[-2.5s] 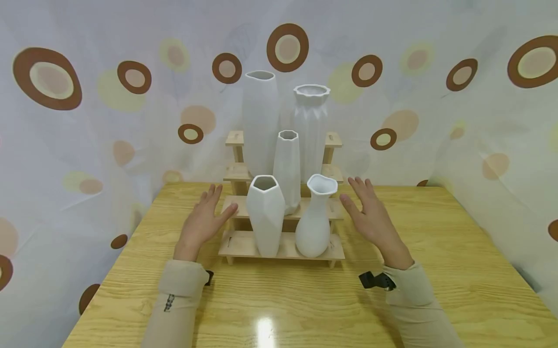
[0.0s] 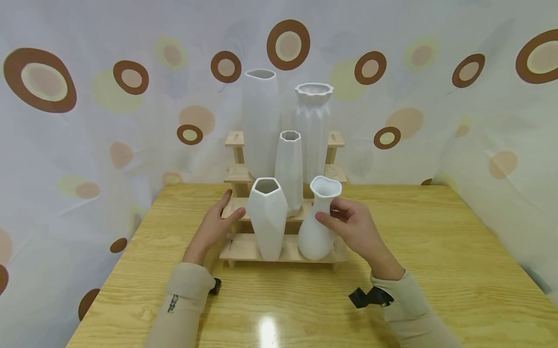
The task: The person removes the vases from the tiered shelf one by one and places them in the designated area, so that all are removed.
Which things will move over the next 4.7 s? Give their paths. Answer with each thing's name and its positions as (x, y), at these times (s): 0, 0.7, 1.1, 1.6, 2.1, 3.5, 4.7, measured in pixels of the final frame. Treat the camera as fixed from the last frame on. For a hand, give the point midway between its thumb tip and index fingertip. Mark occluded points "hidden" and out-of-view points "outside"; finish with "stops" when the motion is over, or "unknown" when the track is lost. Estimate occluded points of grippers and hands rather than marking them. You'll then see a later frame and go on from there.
white round-bellied vase with flared rim: (318, 219) (322, 221) (329, 221) (340, 220) (352, 220) (373, 212) (369, 200)
right hand: (321, 210) (325, 208) (332, 209) (344, 207) (357, 205) (377, 198) (372, 186)

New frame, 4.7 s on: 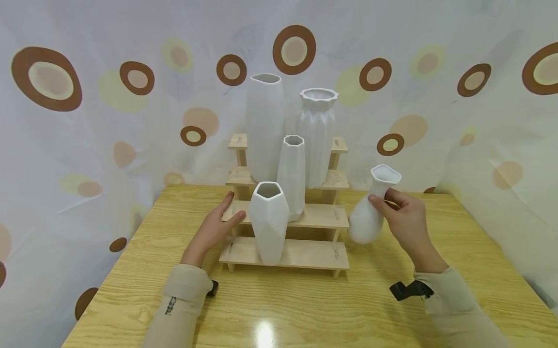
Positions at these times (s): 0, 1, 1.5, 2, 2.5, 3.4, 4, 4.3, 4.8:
white round-bellied vase with flared rim: (371, 206) (367, 194) (365, 191) (363, 186) (359, 181) (353, 179) stops
right hand: (374, 193) (370, 181) (370, 176) (366, 171) (362, 168) (355, 167) stops

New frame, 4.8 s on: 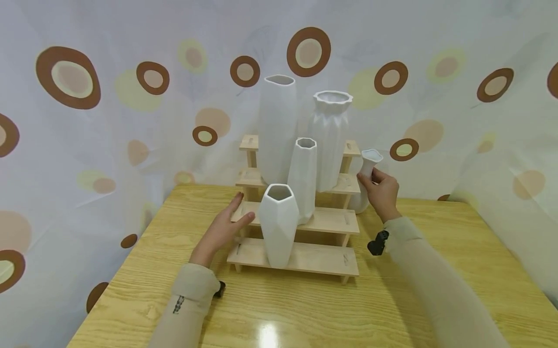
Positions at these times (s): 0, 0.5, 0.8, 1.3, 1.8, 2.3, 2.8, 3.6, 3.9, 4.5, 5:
right hand: (365, 170) (366, 171) (368, 172) (372, 172) (375, 174) (380, 176) (382, 178) (378, 188) (375, 192) (363, 203) (353, 210)

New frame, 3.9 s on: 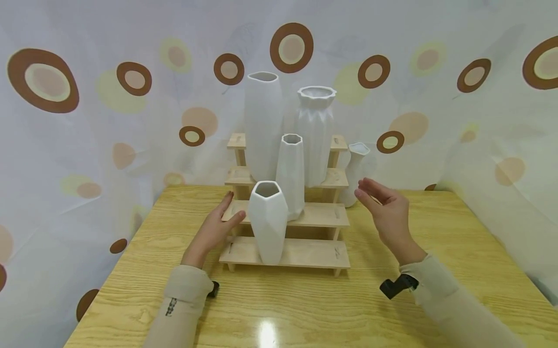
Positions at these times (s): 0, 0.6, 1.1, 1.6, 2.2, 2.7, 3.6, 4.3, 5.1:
right hand: (362, 185) (351, 196) (341, 204) (329, 210) (315, 214) (307, 215) (294, 217) (284, 218) (280, 218)

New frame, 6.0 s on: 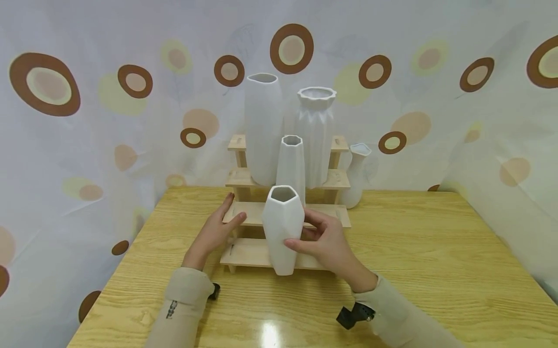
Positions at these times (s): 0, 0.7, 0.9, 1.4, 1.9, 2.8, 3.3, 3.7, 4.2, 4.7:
white faceted vase with pentagonal mouth: (283, 229) (304, 231) (310, 231) (327, 231) (346, 226) (388, 213) (397, 209) (399, 204) (393, 197) (386, 191)
right hand: (293, 224) (314, 227) (320, 227) (337, 226) (356, 222) (396, 213) (404, 208) (404, 203) (399, 195) (391, 187)

